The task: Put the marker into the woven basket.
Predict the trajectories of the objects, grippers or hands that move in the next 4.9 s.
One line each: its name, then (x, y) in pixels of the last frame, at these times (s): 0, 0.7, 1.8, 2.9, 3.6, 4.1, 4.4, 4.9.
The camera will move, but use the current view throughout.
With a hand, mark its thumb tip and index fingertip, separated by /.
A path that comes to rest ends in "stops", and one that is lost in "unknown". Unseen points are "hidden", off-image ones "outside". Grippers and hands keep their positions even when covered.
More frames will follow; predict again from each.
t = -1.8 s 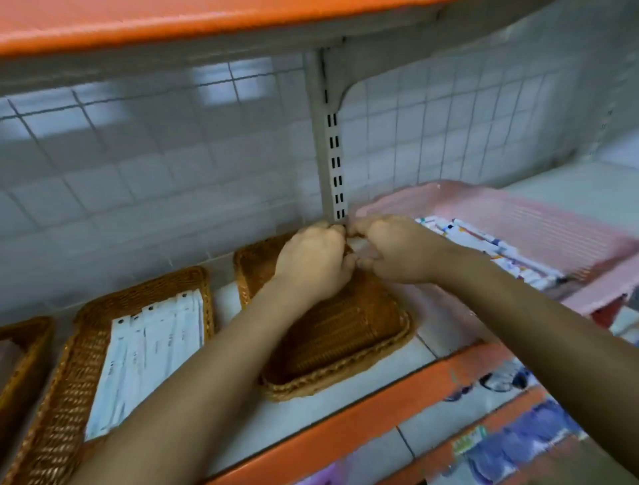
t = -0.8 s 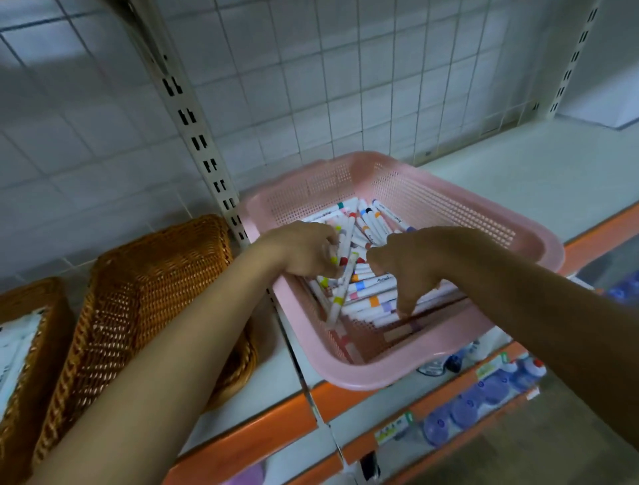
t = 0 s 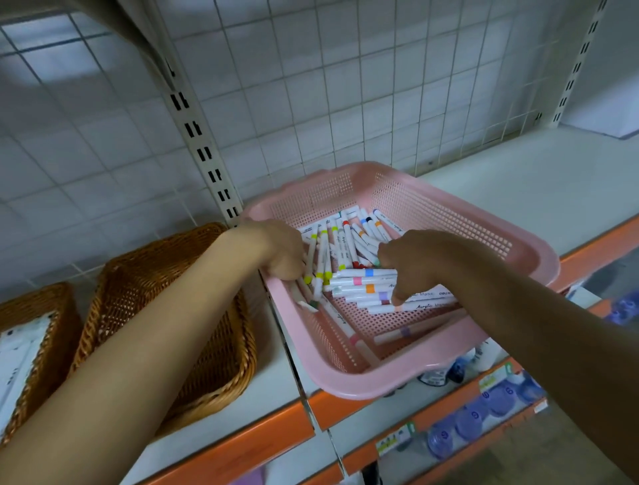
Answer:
pen in flat white packet: hidden (277, 194) outside (27, 379) hidden hidden hidden hidden
left hand: (295, 263)/(293, 268) (264, 207)/(254, 201) outside outside/(9, 376) (172, 232)/(174, 216) (330, 271)/(333, 250) (338, 265)/(334, 250) (292, 204)/(298, 202)
right hand: (389, 303)/(383, 264) (343, 253)/(351, 238) outside (20, 342)/(15, 327) (185, 245)/(202, 223) (363, 318)/(352, 258) (368, 304)/(360, 273) (328, 246)/(328, 241)

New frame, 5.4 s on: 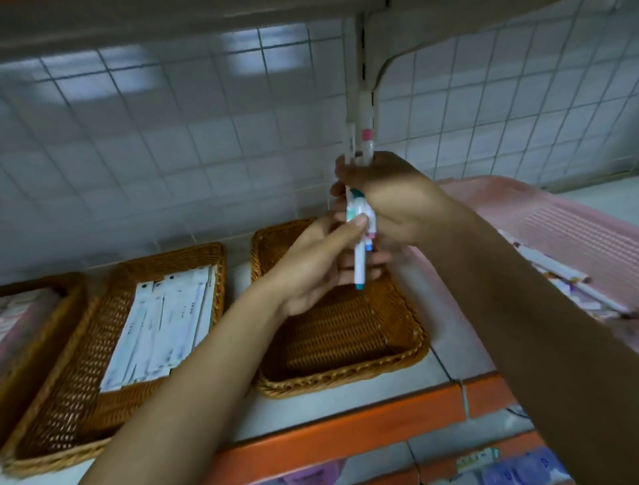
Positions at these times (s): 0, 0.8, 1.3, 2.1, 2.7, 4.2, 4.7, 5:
white marker with pink band: (368, 178) (299, 238) (281, 300) (281, 299) (281, 299) (261, 275) stops
white marker with blue band: (368, 228) (208, 230) (245, 237) (290, 288) (287, 308) (268, 273) stops
white marker with teal band: (359, 245) (237, 264) (249, 283) (251, 270) (289, 261) (277, 277) (279, 272) (278, 269)
white marker with mint band: (351, 205) (221, 237) (239, 240) (235, 248) (270, 233) (292, 295) (292, 293) (289, 288)
left hand: (368, 216)/(377, 218) (243, 247)/(254, 255) (255, 255)/(268, 255) (250, 254)/(258, 257) (277, 243)/(288, 255) (283, 319)/(287, 295) (282, 316)/(284, 297) (291, 319)/(286, 297)
right hand: (334, 173)/(336, 181) (283, 244)/(291, 248) (287, 266)/(278, 272) (290, 287)/(297, 285) (284, 239)/(278, 247) (299, 291)/(295, 285) (296, 337)/(280, 280) (286, 322)/(280, 279)

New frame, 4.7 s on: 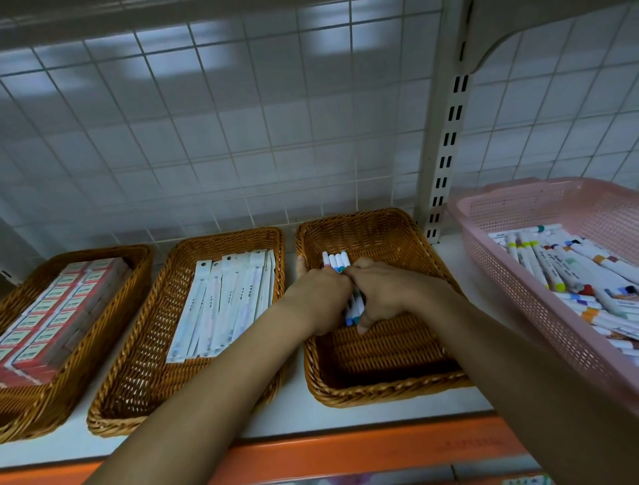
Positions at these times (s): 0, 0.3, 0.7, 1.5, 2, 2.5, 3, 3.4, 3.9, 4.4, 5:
white marker with pink band: (326, 262) (328, 261) (329, 259) (329, 254) (334, 283) stops
white marker with blue band: (334, 263) (334, 261) (335, 259) (335, 253) (337, 268) (339, 283) stops
white marker with teal band: (341, 264) (341, 261) (341, 260) (341, 255) (343, 267) (345, 280) stops
white marker with orange band: hidden hidden hidden hidden hidden hidden hidden hidden hidden (602, 255) (407, 261)
white marker with orange band: hidden hidden hidden hidden hidden hidden hidden hidden hidden (627, 249) (394, 253)
white marker with brown band: hidden hidden hidden hidden hidden hidden hidden hidden hidden (574, 224) (387, 241)
left hand: (341, 309)/(342, 290) (351, 315)/(345, 290) (344, 308)/(341, 285) (352, 293)/(343, 276) (468, 234)/(477, 219) (531, 251)/(538, 234) (553, 299)/(564, 269) (563, 277)/(567, 255) (558, 248)/(563, 232) (552, 202)/(550, 182) (387, 241)/(410, 252)
right hand: (354, 333)/(337, 272) (345, 316)/(338, 271) (348, 314)/(340, 274) (354, 310)/(345, 268) (471, 240)/(475, 229) (548, 287)/(546, 263) (595, 326)/(581, 300) (571, 322)/(560, 296) (595, 319)/(587, 298) (551, 166)/(544, 181) (397, 192)/(396, 205)

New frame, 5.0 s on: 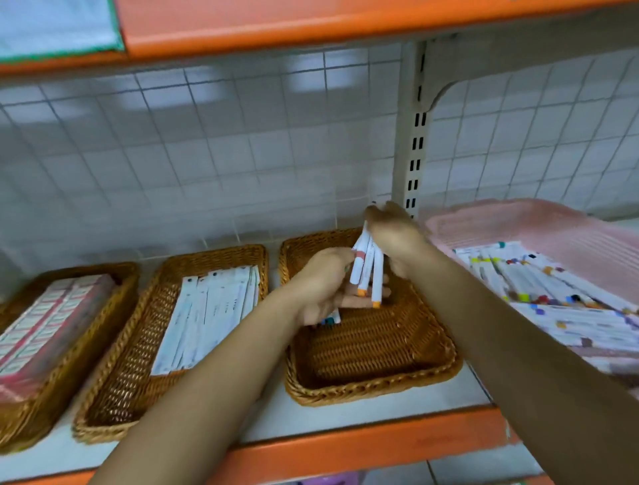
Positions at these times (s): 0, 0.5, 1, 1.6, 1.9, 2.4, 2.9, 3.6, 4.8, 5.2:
white marker with mint band: (334, 287) (334, 287) (346, 305) (333, 289) (326, 292) stops
white marker with orange band: (377, 273) (302, 240) (303, 248) (289, 249) (295, 249) (313, 252) (332, 285) (331, 291) stops
white marker with orange band: (366, 266) (294, 232) (295, 239) (279, 240) (286, 240) (297, 237) (304, 244) (344, 261) (336, 289) (336, 289)
white marker with brown band: (359, 255) (291, 233) (297, 236) (281, 238) (288, 239) (298, 236) (294, 238) (294, 238) (326, 249) (355, 285)
white marker with mint band: hidden hidden (293, 242) (278, 242) (284, 243) (294, 240) (291, 248) (287, 244) (299, 239) (313, 255)
left hand: (359, 255)/(380, 264) (301, 235)/(309, 252) (303, 244)/(308, 254) (294, 244)/(300, 248) (297, 248)/(298, 248) (309, 252)/(305, 249) (306, 254)/(307, 256) (304, 250)/(305, 256) (299, 243)/(320, 254) (316, 250)/(324, 269)
right hand: (368, 211)/(366, 222) (336, 270)/(322, 268) (349, 289)/(341, 288) (327, 291)/(337, 284) (323, 285)/(329, 277) (316, 253)/(313, 255) (328, 283)/(334, 282) (349, 256)/(348, 266) (338, 241)/(336, 231) (348, 284)/(357, 279)

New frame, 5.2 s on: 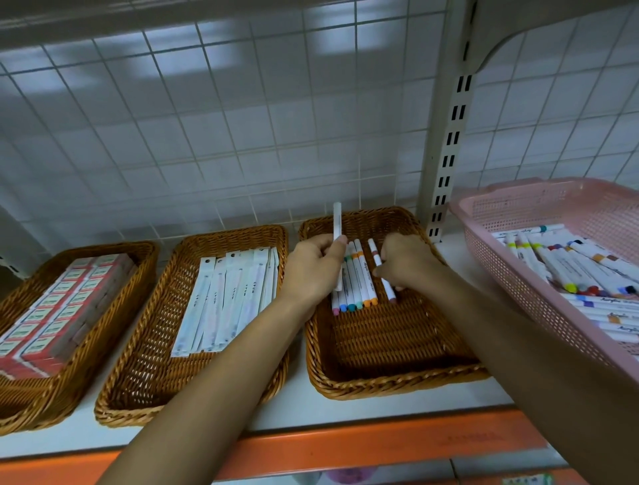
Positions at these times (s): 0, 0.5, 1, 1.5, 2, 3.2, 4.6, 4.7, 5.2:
white marker with mint band: (337, 238) (343, 248) (350, 221) (371, 232) (382, 271) (384, 265) stops
left hand: (342, 233)/(348, 253) (346, 240)/(342, 245) (358, 216)/(357, 211) (363, 260)/(370, 236) (386, 306)/(374, 263) (555, 249)/(546, 228) (612, 329)/(614, 314) (616, 315)/(615, 296) (622, 216)/(554, 169)
right hand: (373, 268)/(382, 263) (357, 246)/(347, 244) (377, 217)/(374, 208) (370, 239)/(363, 238) (379, 266)/(379, 260) (573, 249)/(562, 240) outside/(604, 307) outside/(623, 308) outside

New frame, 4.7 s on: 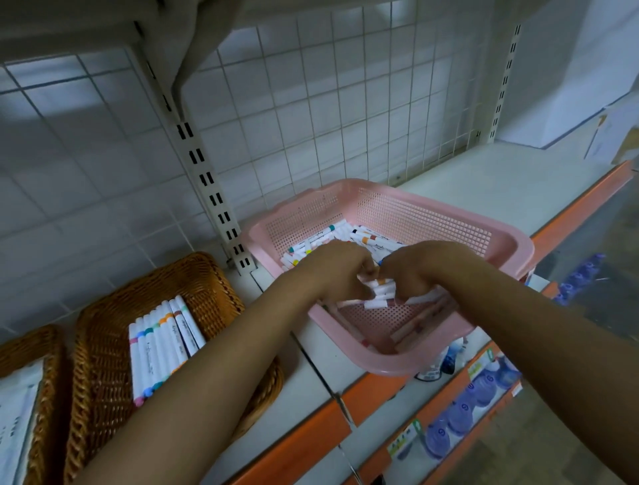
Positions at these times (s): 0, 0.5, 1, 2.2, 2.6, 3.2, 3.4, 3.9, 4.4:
white marker with pale band: hidden (334, 212) (138, 233) (99, 313) (146, 339) (78, 383) (78, 383) hidden hidden
white marker with light orange band: hidden hidden hidden (63, 337) (74, 342) (78, 342) (124, 305) (166, 331) (173, 341)
white marker with purple band: hidden hidden (203, 235) (91, 302) (101, 301) (103, 304) (97, 306) (111, 304) (137, 297)
white marker with dark red band: hidden hidden (176, 232) (75, 310) (81, 305) (82, 307) (73, 309) (78, 309) (73, 308)
white marker with lavender band: hidden hidden (180, 208) (78, 288) (92, 280) (99, 278) (94, 279) (94, 288) (99, 281)
left hand: (370, 290)/(370, 273) (327, 219)/(283, 191) (189, 231)/(242, 264) (116, 311)/(127, 310) (118, 314)/(131, 310) (120, 314)/(131, 307) (110, 315)/(124, 310) (109, 314)/(129, 313) (105, 314)/(126, 306)
right hand: (394, 299)/(383, 278) (328, 200)/(336, 203) (177, 222)/(173, 234) (166, 296)/(176, 305) (198, 315)/(199, 317) (120, 331)/(121, 320) (165, 308)/(169, 303) (198, 312)/(200, 309) (146, 287)/(133, 276)

